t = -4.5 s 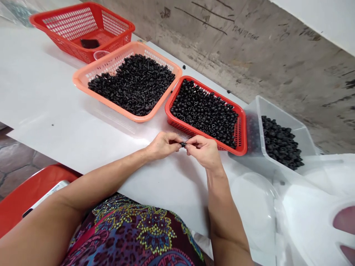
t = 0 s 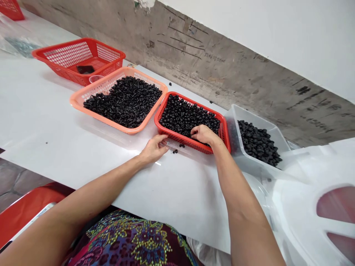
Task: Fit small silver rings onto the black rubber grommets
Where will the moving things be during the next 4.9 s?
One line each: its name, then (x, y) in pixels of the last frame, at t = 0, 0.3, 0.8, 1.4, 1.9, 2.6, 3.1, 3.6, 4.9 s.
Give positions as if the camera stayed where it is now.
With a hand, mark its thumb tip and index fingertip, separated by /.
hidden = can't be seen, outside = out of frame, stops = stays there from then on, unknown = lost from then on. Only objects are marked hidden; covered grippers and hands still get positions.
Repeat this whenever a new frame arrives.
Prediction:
black rubber grommet: hidden hidden (172, 149) (167, 143) (167, 143) (166, 141) (168, 144) (169, 149) (170, 147)
left hand: (168, 147)/(170, 137) (169, 147)/(171, 139) (174, 151)/(176, 148) (169, 145)/(168, 141) (168, 145)/(168, 142) (166, 143)/(167, 139) (168, 146)/(169, 141) (170, 150)/(173, 146) (169, 149)/(171, 144)
right hand: (193, 137)/(189, 137) (198, 132)/(198, 130) (172, 149)/(176, 150) (178, 150)/(175, 151) (183, 148)/(179, 147) (171, 152)/(173, 154) (175, 151)/(173, 153) (175, 151)/(174, 155) (180, 149)/(177, 146)

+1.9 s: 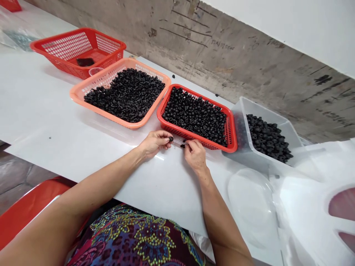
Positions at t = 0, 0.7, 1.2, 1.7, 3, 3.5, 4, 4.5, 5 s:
black rubber grommet: (171, 139) (170, 137) (171, 139) (173, 145) (173, 143) (174, 145) (175, 145) (175, 145) (176, 149)
left hand: (172, 140)/(172, 137) (169, 139)/(170, 135) (172, 142)/(172, 136) (174, 146)/(176, 141) (172, 145)/(174, 140) (175, 146)/(176, 142) (174, 147)/(177, 143) (174, 147)/(177, 144) (174, 150)/(180, 149)
right hand: (187, 144)/(183, 143) (174, 148)/(176, 149) (179, 147)/(176, 149) (179, 147)/(178, 151) (184, 145)/(181, 141) (179, 147)/(179, 144) (180, 149)/(177, 146) (182, 148)/(179, 147) (180, 151)/(176, 154)

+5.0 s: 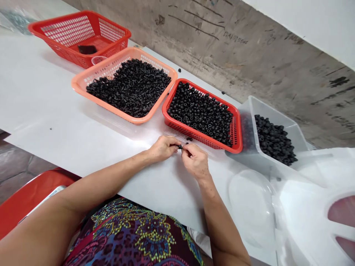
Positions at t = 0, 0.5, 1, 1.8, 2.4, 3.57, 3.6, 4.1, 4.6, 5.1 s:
left hand: (178, 148)/(184, 147) (175, 150)/(182, 151) (180, 150)/(186, 152) (184, 153)/(188, 146) (182, 141)/(179, 130) (180, 142)/(179, 135) (180, 142)/(179, 135) (179, 142)/(178, 133) (174, 133)/(174, 128) (172, 135)/(174, 129)
right hand: (185, 149)/(180, 152) (182, 150)/(179, 152) (182, 152)/(183, 148) (177, 152)/(172, 151) (306, 136)/(318, 128) unknown

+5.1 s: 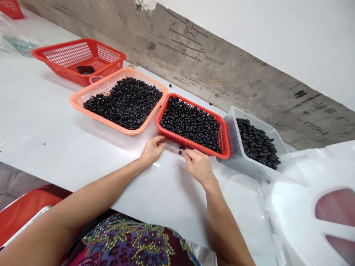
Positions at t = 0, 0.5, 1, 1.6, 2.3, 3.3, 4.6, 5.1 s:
right hand: (188, 152)/(184, 152) (180, 128)/(183, 117) (186, 122)/(185, 123) (188, 161)/(185, 160) (195, 157)/(187, 153) (200, 155)/(192, 150) (187, 156)/(180, 150) (189, 156)/(185, 156)

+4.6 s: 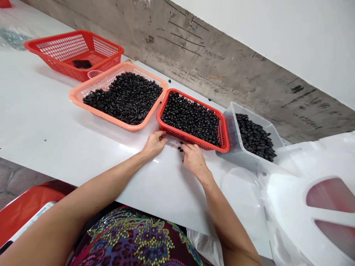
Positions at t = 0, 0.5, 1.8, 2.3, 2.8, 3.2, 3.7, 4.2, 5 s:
black rubber grommet: hidden hidden (166, 137) (176, 152) (176, 154) (176, 154) (172, 147) (175, 151) (176, 152)
left hand: (166, 139)/(168, 133) (165, 139)/(167, 133) (168, 140)/(167, 135) (176, 156)/(178, 151) (176, 157)/(179, 154) (176, 156)/(179, 154) (172, 150)/(176, 146) (174, 154)/(179, 151) (174, 155)/(178, 152)
right hand: (188, 152)/(181, 146) (190, 151)/(186, 151) (174, 146)/(170, 148) (183, 152)/(182, 149) (179, 154)/(179, 152) (181, 153)/(180, 152) (181, 149)/(179, 146) (179, 153)/(175, 148) (180, 154)/(178, 152)

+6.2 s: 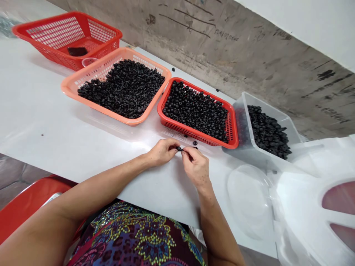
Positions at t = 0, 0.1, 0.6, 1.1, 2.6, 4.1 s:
black rubber grommet: (179, 149) (179, 149) (179, 156) (181, 155) (283, 136) hidden
left hand: (175, 150)/(180, 149) (175, 150)/(180, 150) (176, 156)/(182, 158) (178, 155)/(183, 159) (179, 138)/(174, 127) (171, 138)/(177, 134)
right hand: (184, 152)/(180, 151) (185, 152)/(179, 151) (183, 157)/(181, 159) (182, 157)/(182, 155) (272, 138)/(281, 125) (186, 142)/(184, 142)

